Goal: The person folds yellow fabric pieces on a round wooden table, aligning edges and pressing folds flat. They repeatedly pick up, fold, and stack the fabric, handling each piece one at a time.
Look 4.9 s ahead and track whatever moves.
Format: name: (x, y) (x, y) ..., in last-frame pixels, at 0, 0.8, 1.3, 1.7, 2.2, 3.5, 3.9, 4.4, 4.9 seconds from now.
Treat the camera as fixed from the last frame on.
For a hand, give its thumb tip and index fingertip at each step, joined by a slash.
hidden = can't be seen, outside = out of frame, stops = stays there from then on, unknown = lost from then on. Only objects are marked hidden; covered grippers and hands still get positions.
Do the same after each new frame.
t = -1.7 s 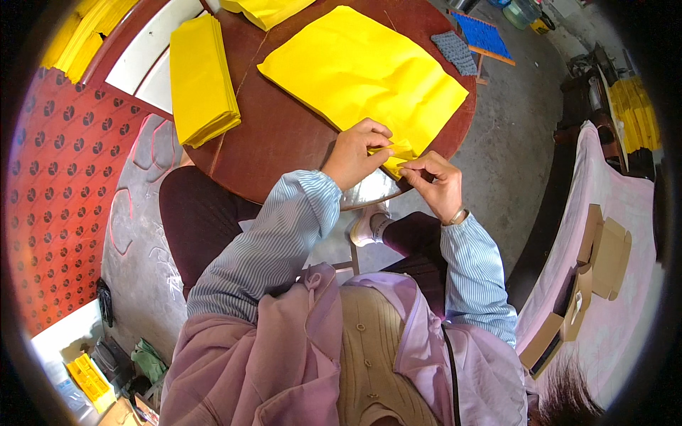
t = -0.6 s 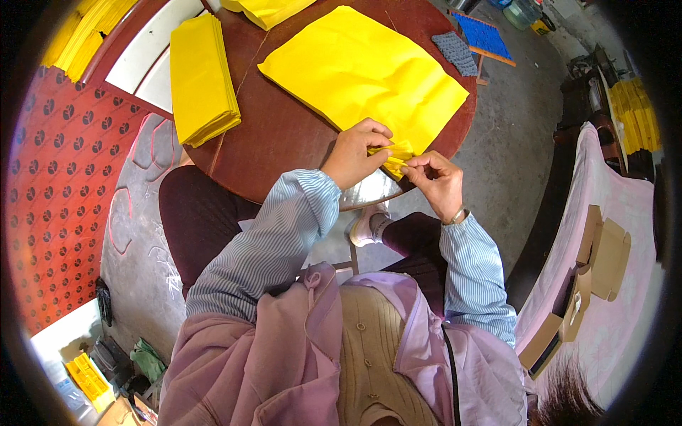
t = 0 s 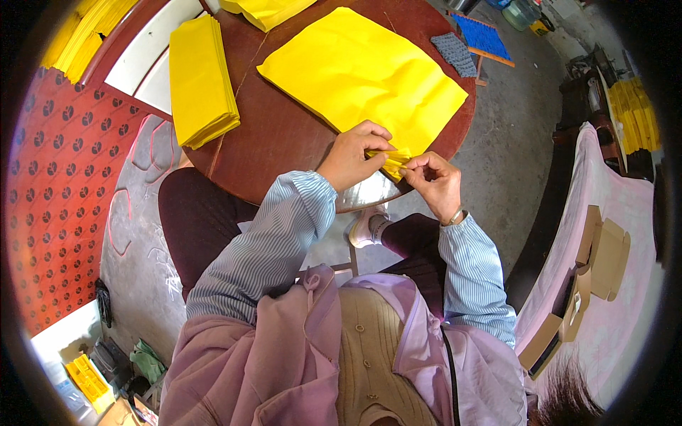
right hand: (403, 172)/(409, 168) (403, 171)/(409, 167) (404, 174)/(408, 165) (403, 173)/(406, 168) (407, 170)/(406, 168) (463, 86)/(464, 81) (463, 67)/(471, 64) (405, 180)/(401, 167) (405, 175)/(406, 167)

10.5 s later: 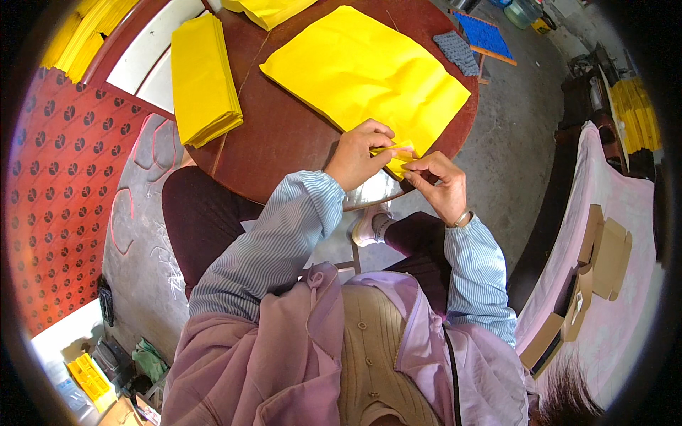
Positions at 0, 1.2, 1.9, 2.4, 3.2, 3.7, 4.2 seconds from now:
yellow fabric sheets, thin bunch: (365, 85) (370, 73) (385, 92) stops
stack of flat yellow fabric sheets: hidden (370, 77) (383, 99) (365, 129) stops
left hand: (393, 154)/(391, 146) (397, 168)/(400, 154) (324, 97)/(314, 54) (336, 80)/(347, 75) (307, 79)/(296, 49) (301, 81)/(289, 49) (303, 83)/(298, 52)
right hand: (408, 174)/(411, 168) (407, 167)/(408, 143) (433, 172)/(420, 149) (432, 168)/(427, 153) (452, 129)/(453, 130) (454, 123)/(468, 116) (454, 132)/(467, 123)

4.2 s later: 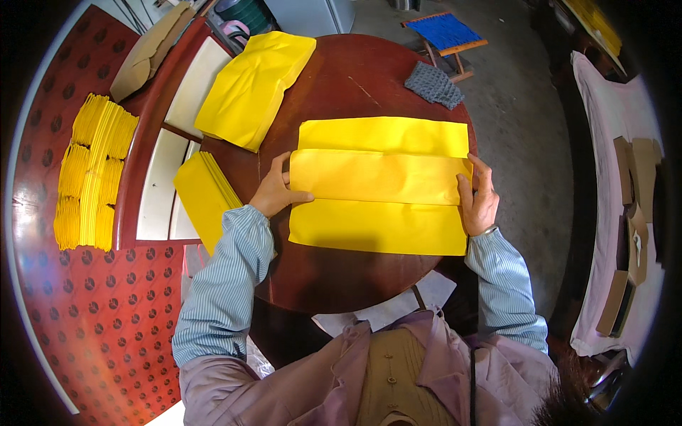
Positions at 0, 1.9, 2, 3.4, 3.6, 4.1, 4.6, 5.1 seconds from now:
yellow fabric sheets, thin bunch: (382, 173) (383, 172) (382, 172) (384, 198) (385, 197) (390, 182) (370, 172) (367, 169)
left hand: (310, 191)/(291, 157) (313, 183)/(312, 137) (311, 183)/(307, 138) (314, 226)/(289, 209) (312, 216)/(309, 191) (359, 209)/(333, 174) (323, 188)/(296, 162) (296, 203)/(280, 186)
right hand: (461, 176)/(469, 159) (458, 194)/(473, 160) (459, 193)/(473, 159) (467, 208)/(482, 177) (466, 209)/(482, 177) (435, 205)/(445, 172) (397, 196)/(401, 166) (391, 191)/(396, 159)

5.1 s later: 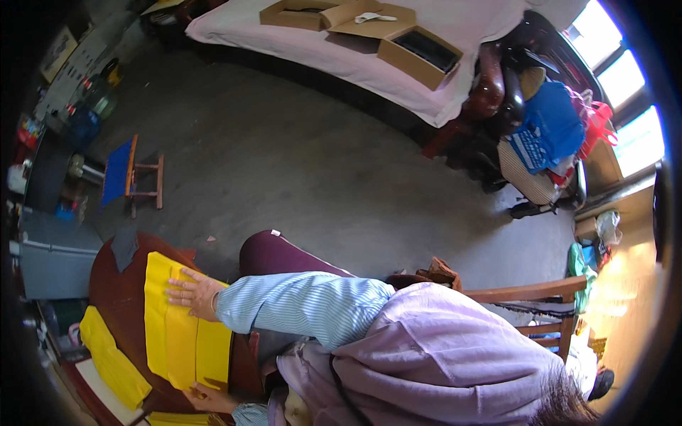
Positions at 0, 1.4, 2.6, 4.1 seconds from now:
yellow fabric sheets, thin bunch: (176, 325) (192, 347) (202, 340) (196, 336)
left hand: (191, 382)/(180, 384) (176, 362)/(172, 336) (202, 322)/(175, 317) (216, 383)/(193, 382)
right hand: (189, 319)/(170, 303) (191, 291)/(177, 271) (222, 289)/(194, 290) (205, 267)/(203, 264)

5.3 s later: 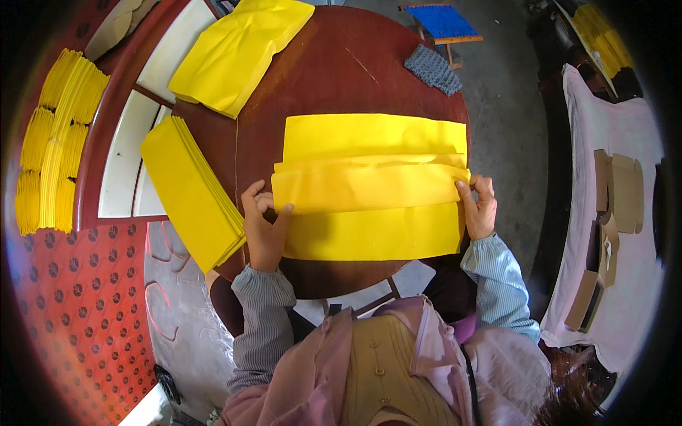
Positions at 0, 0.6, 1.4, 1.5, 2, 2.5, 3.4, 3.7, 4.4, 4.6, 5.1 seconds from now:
left hand: (287, 206)/(278, 199) (287, 205)/(268, 178) (364, 186)/(335, 148) (360, 186)/(333, 148) (358, 179)/(330, 145) (352, 193)/(347, 183) (321, 198)/(323, 188) (335, 206)/(336, 197) (344, 216)/(343, 208) (349, 219)/(350, 207) (343, 212)/(334, 212)
right hand: (459, 184)/(462, 183) (460, 185)/(463, 184) (438, 188)/(445, 167) (379, 200)/(382, 167) (421, 176)/(430, 146) (387, 193)/(386, 181) (402, 200)/(404, 191) (408, 209)/(409, 199) (425, 206)/(430, 202) (424, 209)/(426, 202) (393, 220)/(395, 210)

